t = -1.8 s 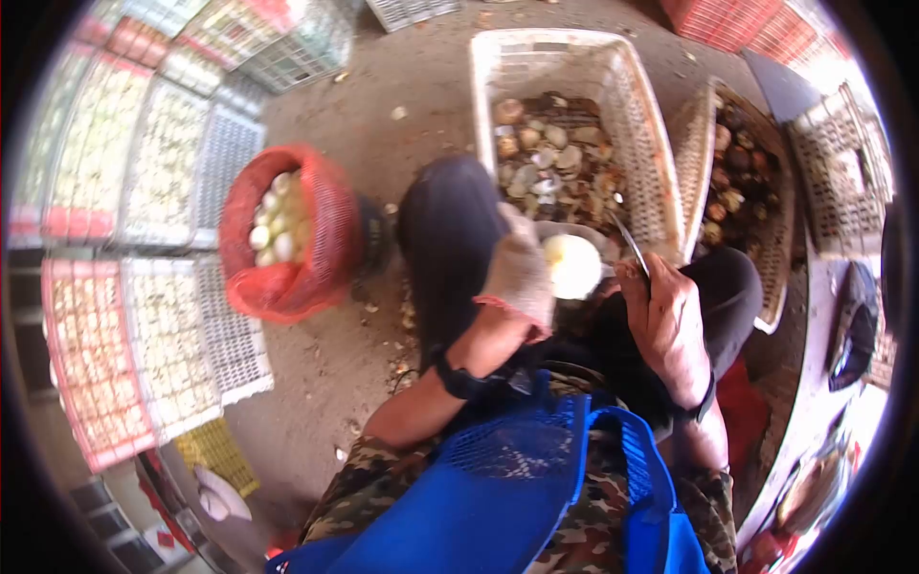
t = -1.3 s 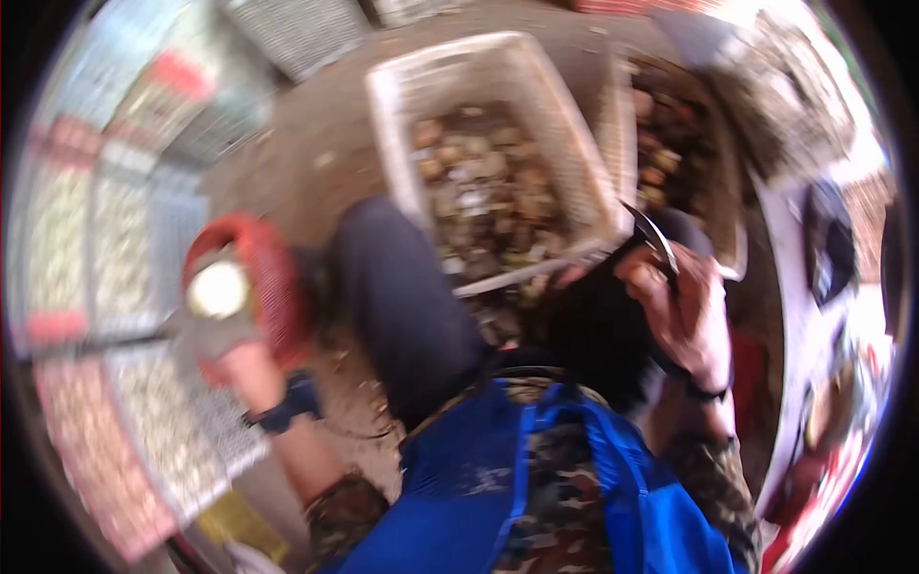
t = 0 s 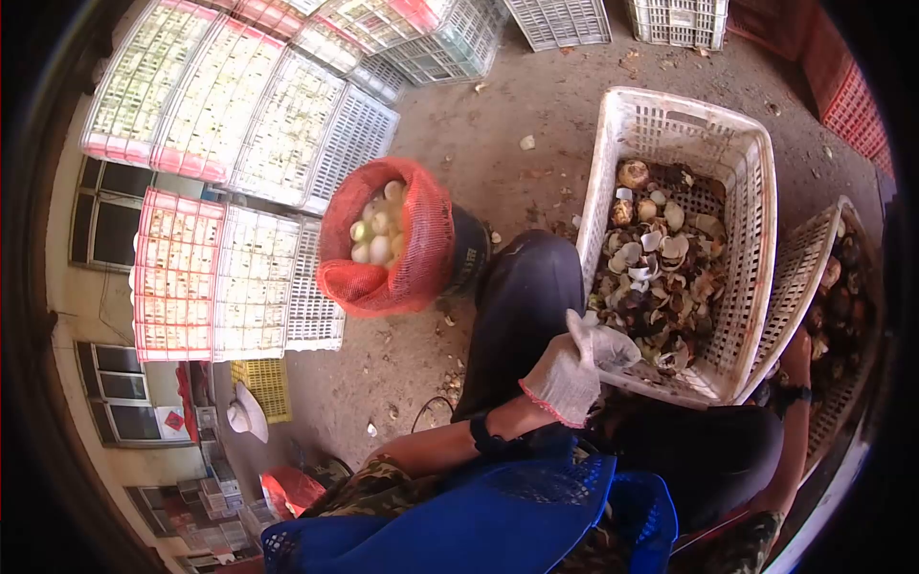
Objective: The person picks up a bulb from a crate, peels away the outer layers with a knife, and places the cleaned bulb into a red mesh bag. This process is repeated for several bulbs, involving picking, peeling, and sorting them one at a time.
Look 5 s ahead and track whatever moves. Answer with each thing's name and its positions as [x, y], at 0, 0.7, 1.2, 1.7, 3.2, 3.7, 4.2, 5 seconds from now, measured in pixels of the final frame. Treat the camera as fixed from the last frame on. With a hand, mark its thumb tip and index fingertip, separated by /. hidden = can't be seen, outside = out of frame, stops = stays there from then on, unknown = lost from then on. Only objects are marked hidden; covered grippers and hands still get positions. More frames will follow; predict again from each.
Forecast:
curved peeling knife: hidden [629, 446] [608, 477] [609, 481] [573, 486] [571, 477] [569, 488] [572, 461]
dark brown bulb: hidden [672, 357] [637, 353] [622, 361] [617, 381] [633, 364] [616, 384] [617, 344]
left hand: [579, 317]/[624, 357] [629, 349]/[660, 414] [543, 349]/[624, 400] [499, 370]/[603, 411] [549, 376]/[600, 452] [539, 379]/[620, 414] [557, 405]/[599, 459] [533, 393]/[607, 384]
right hand: [781, 334]/[786, 324] [639, 456]/[639, 425] [589, 502]/[577, 488] [594, 504]/[561, 500] [551, 484]/[539, 505] [546, 471]/[528, 489] [541, 491]/[534, 509] [569, 466]/[577, 473]

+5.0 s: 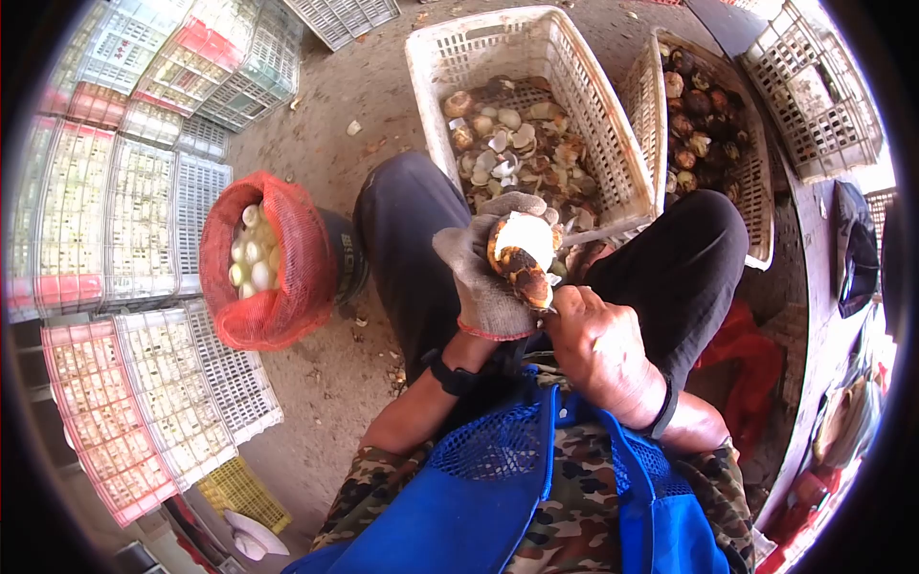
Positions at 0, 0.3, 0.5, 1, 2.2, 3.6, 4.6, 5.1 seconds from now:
curved peeling knife: [551, 310] [544, 306] [601, 290] [773, 170] hidden [601, 241] [580, 263] [569, 268]
dark brown bulb: [521, 248] [513, 258] [462, 229] [463, 115] stops
large golden-skinned bulb: hidden hidden hidden hidden [674, 78] [545, 215] [535, 235] [534, 219]
left hand: [460, 235]/[525, 203] [486, 216]/[539, 206] [422, 174]/[496, 162] [395, 146]/[494, 163] [459, 164]/[525, 203] [462, 168]/[550, 178] [468, 173]/[572, 208] [491, 193]/[551, 186]
right hand: [553, 318]/[566, 317] [560, 321]/[571, 317] [606, 311]/[628, 307] [761, 188]/[765, 199] [666, 83]/[679, 75] [604, 261]/[592, 302] [573, 271]/[584, 332] [558, 286]/[573, 290]

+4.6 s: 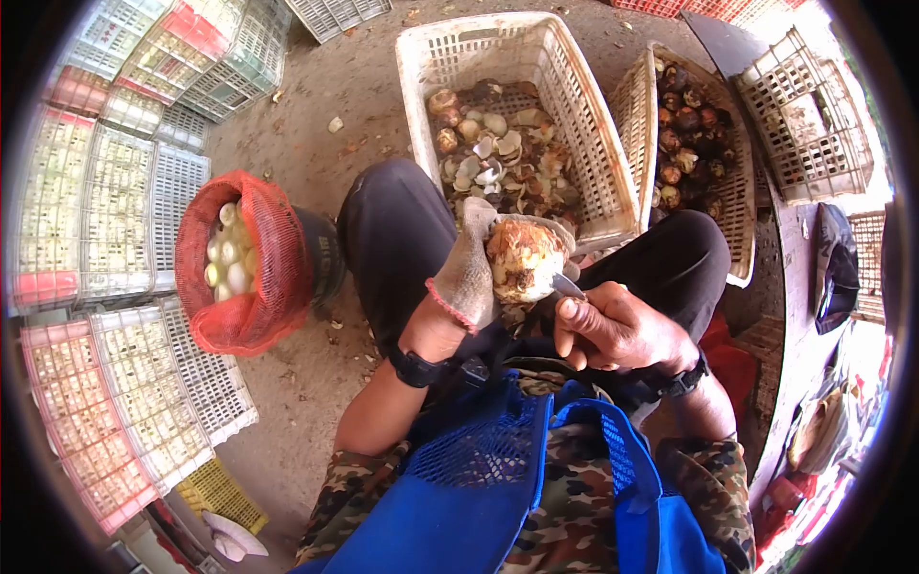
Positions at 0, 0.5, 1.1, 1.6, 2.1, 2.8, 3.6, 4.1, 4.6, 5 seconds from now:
curved peeling knife: [570, 290] [557, 292] [597, 298] [654, 193] [624, 264] [577, 277] [564, 293] [574, 304] [556, 314] [560, 307]
large golden-skinned bulb: [526, 258] [525, 242] [540, 254] [508, 248] [531, 295] [513, 263] [512, 275] [526, 281] [520, 281] [534, 263]
left hand: [460, 192]/[564, 232] [483, 214]/[543, 207] [550, 259]/[541, 229] [512, 232]/[520, 205] [510, 247]/[566, 209] [424, 196]/[538, 218] [430, 202]/[535, 237] [447, 210]/[566, 245] [444, 202]/[555, 251] [456, 207]/[563, 232]
right hand: [564, 299]/[569, 356] [546, 310]/[560, 314] [538, 318]/[542, 298] [598, 229]/[613, 198] [556, 346]/[554, 251] [582, 303]/[564, 338] [563, 304]/[564, 351] [562, 318]/[565, 368] [540, 324]/[541, 378] [542, 312]/[536, 369]

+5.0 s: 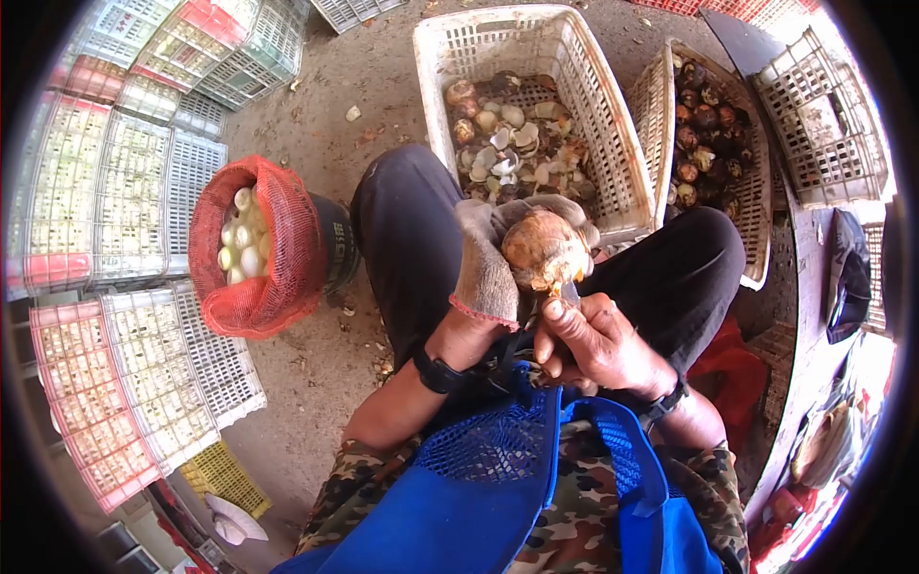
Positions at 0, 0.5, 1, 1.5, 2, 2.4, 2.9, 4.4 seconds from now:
curved peeling knife: [570, 296] [570, 298] [566, 304] [613, 243] [606, 191] [604, 210] [641, 212] [552, 230]
large golden-skinned bulb: [546, 250] [556, 250] [542, 254] [545, 240] [537, 219] [533, 219] [536, 218] [486, 203]
left hand: [468, 191]/[576, 220] [481, 204]/[577, 207] [454, 197]/[570, 223] [510, 231]/[549, 206] [492, 174]/[559, 180] [456, 186]/[534, 187] [447, 188]/[542, 196] [402, 140]/[498, 166]
right hand: [552, 299]/[543, 359] [556, 302]/[552, 359] [544, 323]/[561, 342] [556, 296]/[593, 244] [552, 269]/[572, 192] [560, 265]/[571, 224] [567, 263]/[586, 245] [544, 255]/[548, 269]

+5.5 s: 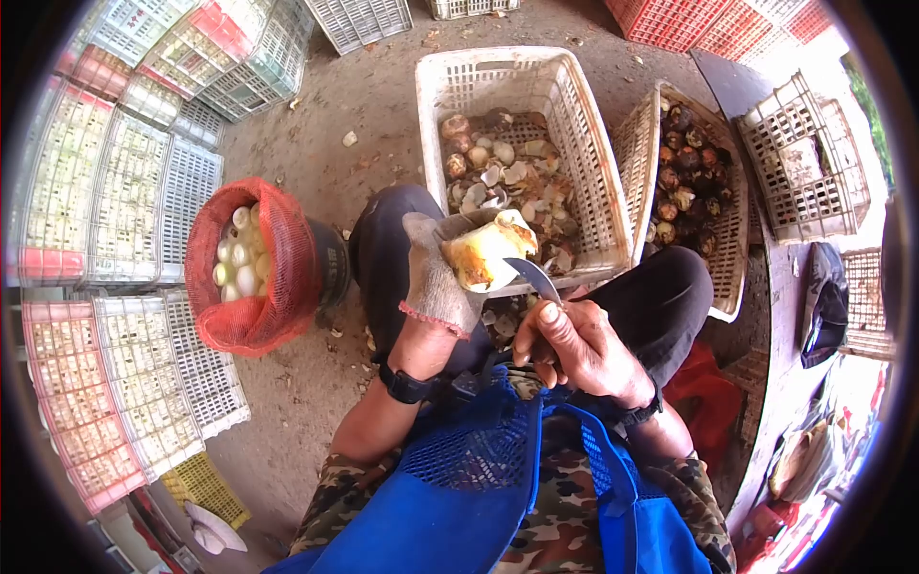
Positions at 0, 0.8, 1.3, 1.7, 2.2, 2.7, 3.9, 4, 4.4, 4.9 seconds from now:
curved peeling knife: [540, 283] [528, 310] [570, 264] [571, 271] [587, 250] [584, 254] [581, 246] [576, 261] [617, 235] [599, 187]
large golden-skinned bulb: [488, 253] [510, 260] [515, 259] [513, 257] [494, 264] [494, 256] [489, 259] [487, 256] [491, 283] [487, 275]
left hand: [401, 214]/[495, 212] [418, 221]/[511, 219] [465, 224]/[515, 225] [459, 223]/[509, 219] [430, 226]/[512, 230] [415, 236]/[491, 219] [413, 243]/[490, 222] [396, 245]/[486, 218] [416, 221]/[520, 236] [410, 223]/[507, 238]
right hand: [545, 305]/[528, 351] [524, 324]/[538, 322] [523, 300]/[543, 250] [532, 297]/[538, 272] [529, 310]/[542, 278] [509, 307]/[531, 274] [507, 312]/[529, 278] [506, 312]/[524, 289] [549, 307]/[564, 289] [564, 216]/[584, 182]

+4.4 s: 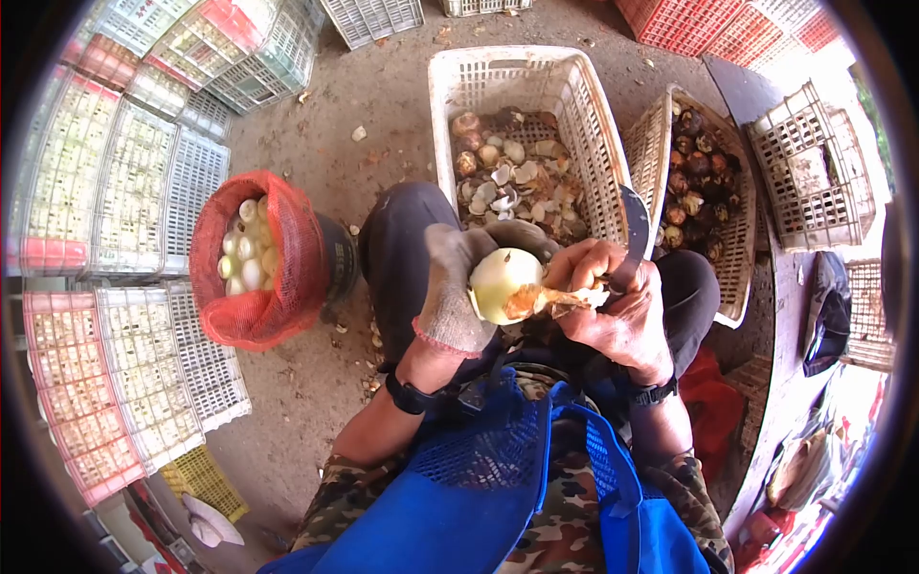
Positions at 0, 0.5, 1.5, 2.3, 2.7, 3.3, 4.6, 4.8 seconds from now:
curved peeling knife: [635, 240] [616, 191] [554, 263] [539, 279] [544, 289] [620, 241] [621, 230] [594, 259]
large golden-skinned bulb: [507, 284] [501, 275] [501, 275] [507, 288] [503, 264] [505, 300] [478, 312] [467, 297]
left hand: [433, 219]/[537, 237] [425, 220]/[522, 238] [497, 255]/[510, 237] [501, 290]/[504, 256] [495, 255]/[512, 255] [472, 261]/[499, 267] [470, 250]/[504, 264] [431, 241]/[506, 258]
right hand: [565, 309]/[582, 292] [581, 218]/[602, 184] [515, 319]/[537, 266] [526, 325]/[534, 273] [527, 317]/[535, 281] [569, 302]/[571, 282] [575, 270]/[570, 263] [555, 301]/[543, 287]

